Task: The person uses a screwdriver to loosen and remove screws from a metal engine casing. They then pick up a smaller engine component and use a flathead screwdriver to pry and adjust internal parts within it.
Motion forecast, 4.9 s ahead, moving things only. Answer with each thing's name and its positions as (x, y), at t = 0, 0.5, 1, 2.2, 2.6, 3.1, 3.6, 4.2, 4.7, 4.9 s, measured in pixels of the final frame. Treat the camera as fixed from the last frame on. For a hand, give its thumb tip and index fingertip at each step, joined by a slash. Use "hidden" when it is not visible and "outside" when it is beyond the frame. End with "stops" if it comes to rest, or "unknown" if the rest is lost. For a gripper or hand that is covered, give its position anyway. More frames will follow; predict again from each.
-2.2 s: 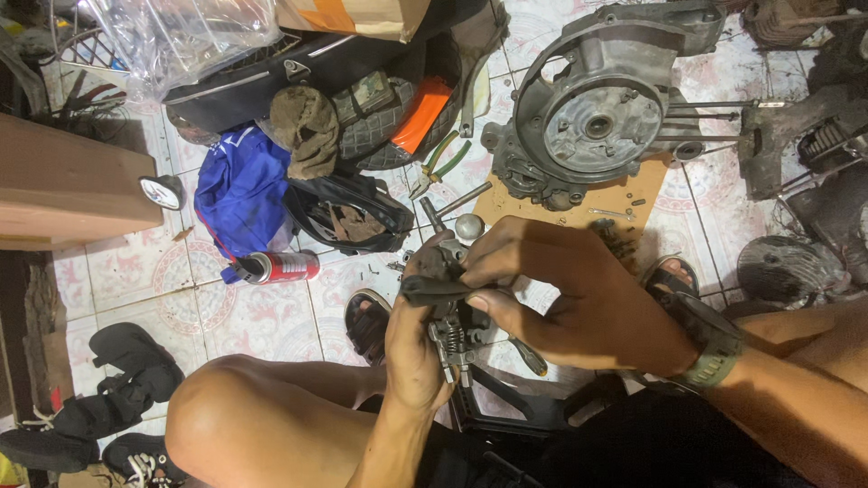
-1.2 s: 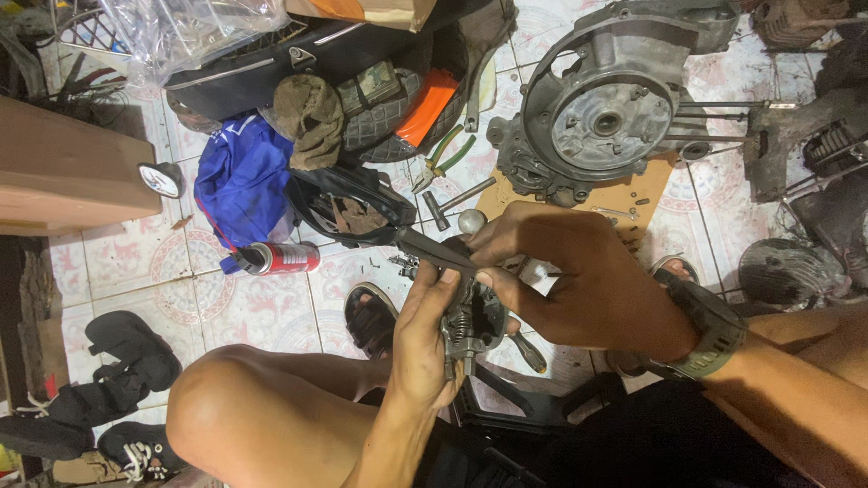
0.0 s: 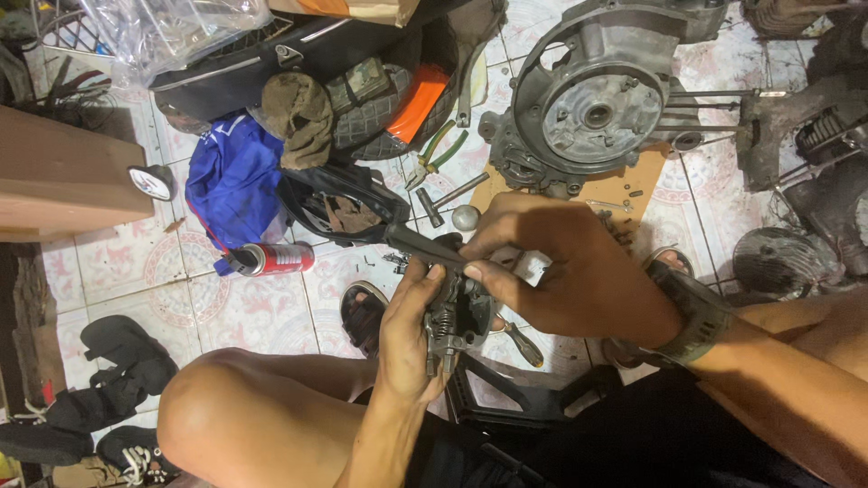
dark-handled flathead screwdriver: (435, 252) (441, 255) (448, 216) (427, 259) (419, 252) (425, 250) (427, 253) (440, 226) (438, 245) (453, 209)
left hand: (441, 271)/(446, 271) (430, 272)/(436, 248) (434, 266)/(441, 252) (434, 269)/(433, 240) (429, 268)/(429, 258) (430, 266)/(432, 254) (431, 263)/(433, 249) (432, 261)/(450, 243) (429, 263)/(441, 253) (431, 263)/(449, 249)
right hand: (465, 271)/(466, 265) (462, 275)/(457, 267) (473, 241)/(474, 232) (460, 277)/(462, 266) (451, 272)/(450, 260) (456, 268)/(449, 254) (462, 268)/(456, 249) (467, 245)/(465, 242) (462, 266)/(464, 254) (473, 239)/(477, 234)

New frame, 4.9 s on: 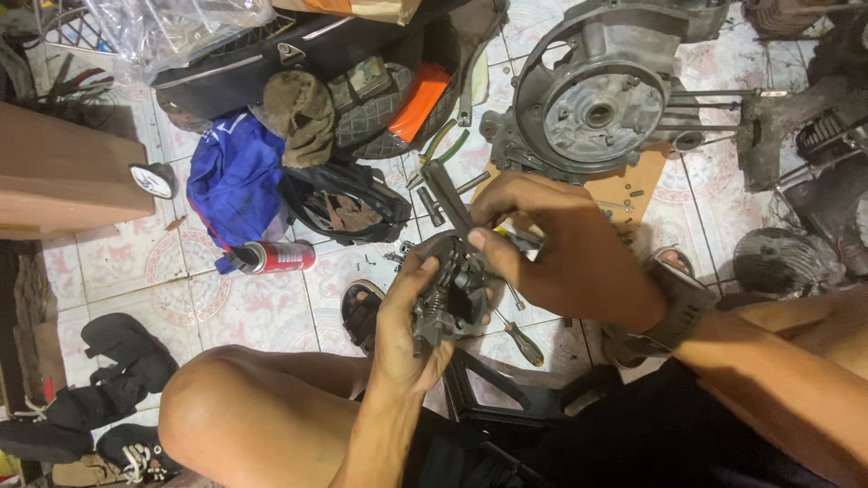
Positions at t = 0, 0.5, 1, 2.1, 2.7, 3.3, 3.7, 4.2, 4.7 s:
dark-handled flathead screwdriver: (453, 206) (445, 221) (450, 224) (441, 256) (442, 261) (433, 272) (445, 272) (454, 270) (452, 276)
left hand: (431, 260)/(449, 247) (441, 266)/(451, 245) (439, 267)/(445, 240) (438, 267)/(444, 229) (432, 269)/(433, 227) (434, 276)/(428, 230) (441, 274)/(432, 229) stops
right hand: (473, 236)/(477, 231) (475, 251)/(477, 243) (475, 252)/(477, 242) (473, 270)/(476, 253) (471, 267)/(468, 265) (467, 273)/(465, 268) (480, 269)/(478, 261) (489, 266)/(484, 258) (492, 266)/(482, 260)

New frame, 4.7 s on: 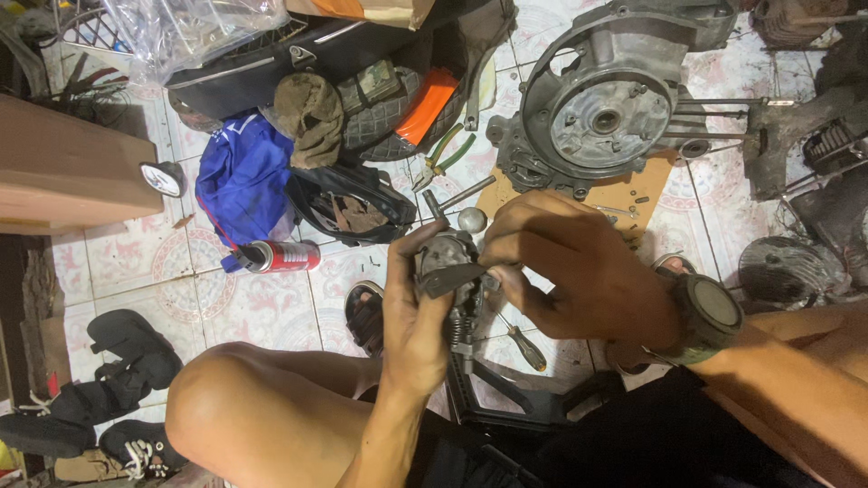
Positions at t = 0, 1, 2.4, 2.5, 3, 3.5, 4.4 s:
small metal engine component with spring: (460, 301) (474, 303) (476, 305) stops
dark-handled flathead screwdriver: (458, 277) (481, 268) (457, 280) (464, 278) (465, 273) (468, 272) (458, 273)
left hand: (447, 280)/(440, 228) (454, 290)/(454, 231) (464, 283)/(467, 233) (462, 282)/(468, 235) (458, 279)/(468, 235) (458, 283)/(469, 239) (466, 284)/(467, 243)

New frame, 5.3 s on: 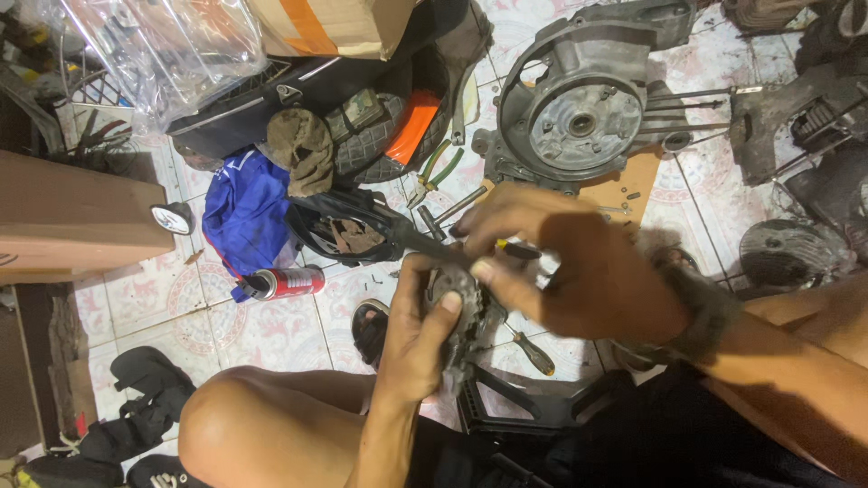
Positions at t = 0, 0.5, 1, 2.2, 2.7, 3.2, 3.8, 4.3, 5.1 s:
dark-handled flathead screwdriver: (441, 251) (471, 236) (432, 292) (428, 274) (425, 280) (427, 285) (432, 281) (434, 284) (441, 288)
left hand: (454, 294)/(455, 266) (435, 316)/(450, 268) (435, 308)/(452, 262) (428, 291)/(444, 256) (445, 291)/(459, 260) (444, 293)/(455, 277) (449, 289)/(463, 272) (448, 292)/(458, 276) (453, 295)/(461, 270)
right hand: (481, 262)/(472, 258) (503, 261)/(498, 245) (471, 305)/(463, 287) (464, 289)/(455, 275) (468, 285)/(460, 278) (473, 293)/(468, 284) (481, 291)/(476, 284) (483, 297)/(475, 288) (488, 294)/(485, 289)

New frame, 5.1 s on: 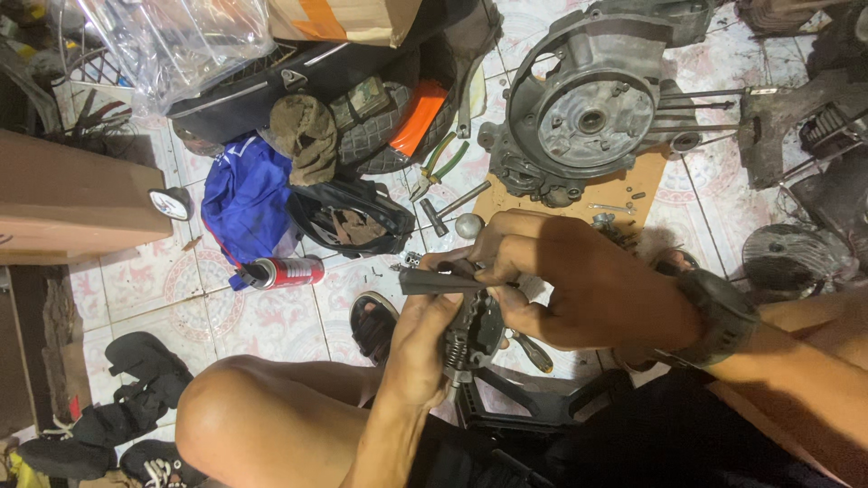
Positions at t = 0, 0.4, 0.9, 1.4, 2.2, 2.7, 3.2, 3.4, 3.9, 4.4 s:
small metal engine component with spring: (471, 324) (473, 322) (473, 321) (481, 334) (467, 321) (457, 310) (455, 310) (455, 313) (461, 310) (464, 308)
dark-handled flathead screwdriver: (449, 283) (446, 279) (447, 278) (429, 292) (488, 234) (476, 239) (456, 256) (440, 272) (431, 276) (437, 270)
left hand: (459, 290)/(467, 265) (463, 287)/(469, 269) (464, 285)/(472, 268) (486, 294)/(489, 285) (444, 309)/(462, 260) (431, 282)/(449, 252) (435, 276)/(456, 254) (432, 279)/(450, 248) (443, 276)/(447, 248) (440, 273)/(449, 244)
right hand: (497, 291)/(495, 285) (497, 288)/(492, 282) (495, 290)/(491, 281) (471, 299)/(473, 287) (524, 262)/(521, 250) (509, 261)/(505, 261) (483, 275)/(479, 254) (472, 291)/(465, 277) (470, 287)/(469, 272) (472, 281)/(468, 268)

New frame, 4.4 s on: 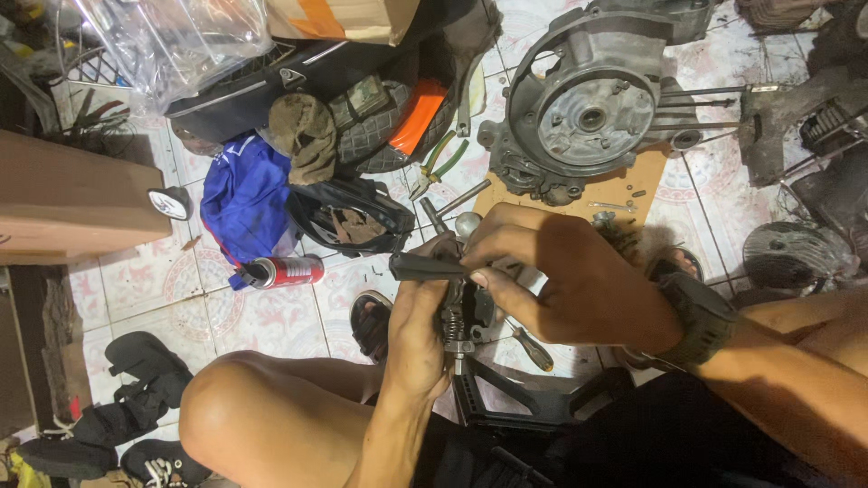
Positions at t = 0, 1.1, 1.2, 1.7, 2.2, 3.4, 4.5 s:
dark-handled flathead screwdriver: (437, 270) (424, 278) (438, 275) (475, 230) (464, 220) (432, 298) (421, 283)
left hand: (440, 273)/(449, 243) (446, 271)/(453, 253) (423, 268)/(446, 236) (437, 273)/(471, 243) (436, 271)/(463, 257) (436, 278)/(416, 259) (443, 265)/(445, 252)
right hand: (472, 280)/(468, 267) (469, 288)/(459, 277) (478, 290)/(470, 281) (498, 263)/(502, 260) (491, 270)/(485, 240) (466, 310)/(458, 299) (467, 291)/(465, 278)

